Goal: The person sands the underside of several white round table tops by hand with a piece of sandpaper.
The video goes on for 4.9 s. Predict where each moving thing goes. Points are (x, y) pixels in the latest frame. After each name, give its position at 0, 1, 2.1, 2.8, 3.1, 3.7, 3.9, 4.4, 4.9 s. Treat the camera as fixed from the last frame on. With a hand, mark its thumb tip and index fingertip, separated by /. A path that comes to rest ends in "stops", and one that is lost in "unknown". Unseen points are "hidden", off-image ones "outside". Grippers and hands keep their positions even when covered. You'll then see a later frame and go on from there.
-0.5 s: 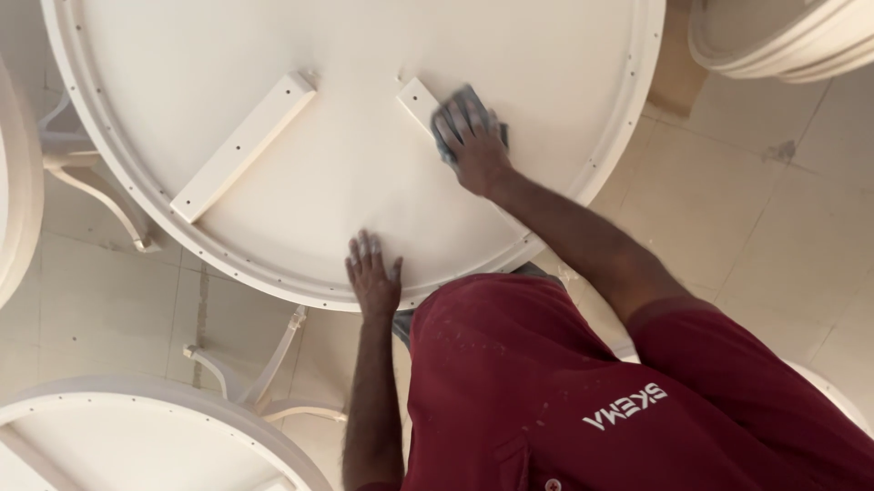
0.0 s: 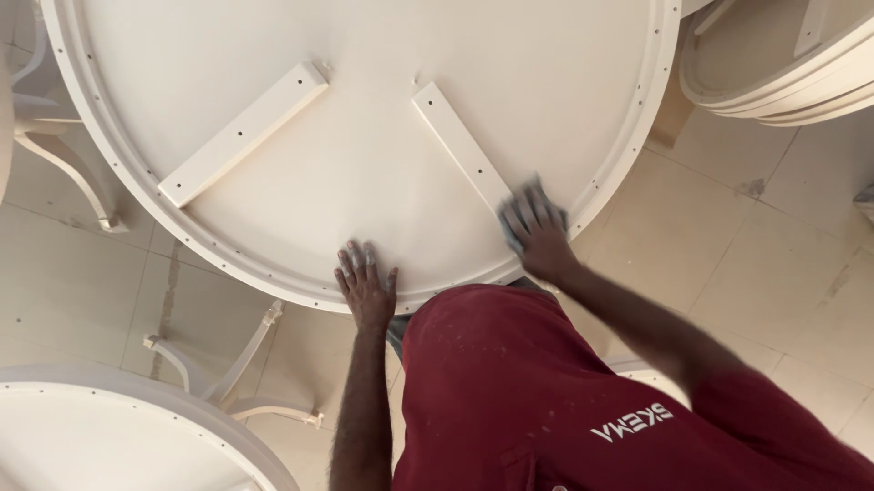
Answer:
gray-blue sandpaper piece: (530, 221) (450, 118) (440, 106) (500, 212) (423, 98) (464, 161) (511, 228) (574, 189) (520, 198)
left hand: (395, 269)/(366, 244) (393, 269)/(364, 243) (392, 268)/(366, 244) (388, 267)/(364, 241) (384, 271)/(359, 246) (391, 267)/(364, 247) (419, 261)/(390, 251) (540, 265)/(517, 249) (529, 258)/(515, 254)
right hand: (505, 239)/(504, 204) (453, 141)/(446, 109) (432, 138)/(410, 112) (490, 236)/(480, 211) (419, 130)/(407, 114) (464, 195)/(448, 172) (509, 253)/(501, 233) (573, 166)/(554, 169) (517, 204)/(514, 188)

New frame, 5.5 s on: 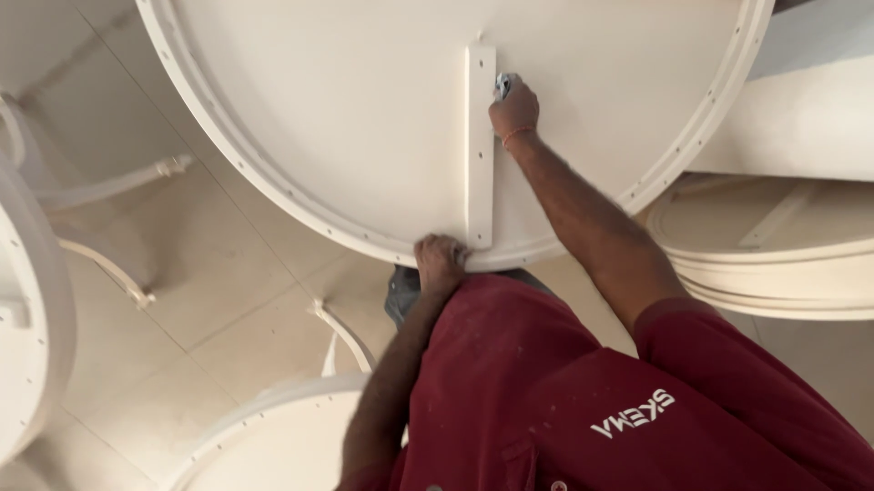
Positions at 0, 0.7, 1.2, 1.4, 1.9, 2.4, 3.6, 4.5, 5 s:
gray-blue sandpaper piece: (504, 87) (497, 208) (481, 217) (478, 207) (493, 239) (520, 232) (496, 195) (493, 184) (480, 116)
left hand: (467, 251)/(460, 251) (474, 273)/(439, 241) (455, 267)/(430, 234) (452, 268)/(430, 234) (452, 269)/(431, 234) (495, 230)/(487, 221) (492, 210)/(471, 169) (392, 159)/(387, 158) (357, 217)/(350, 202)
right hand: (496, 93)/(500, 83) (477, 220)/(467, 212) (470, 240)/(465, 236) (469, 234)/(466, 223) (483, 255)/(477, 254) (524, 208)/(516, 208) (501, 203)/(505, 184) (486, 201)/(496, 174) (459, 140)/(462, 101)

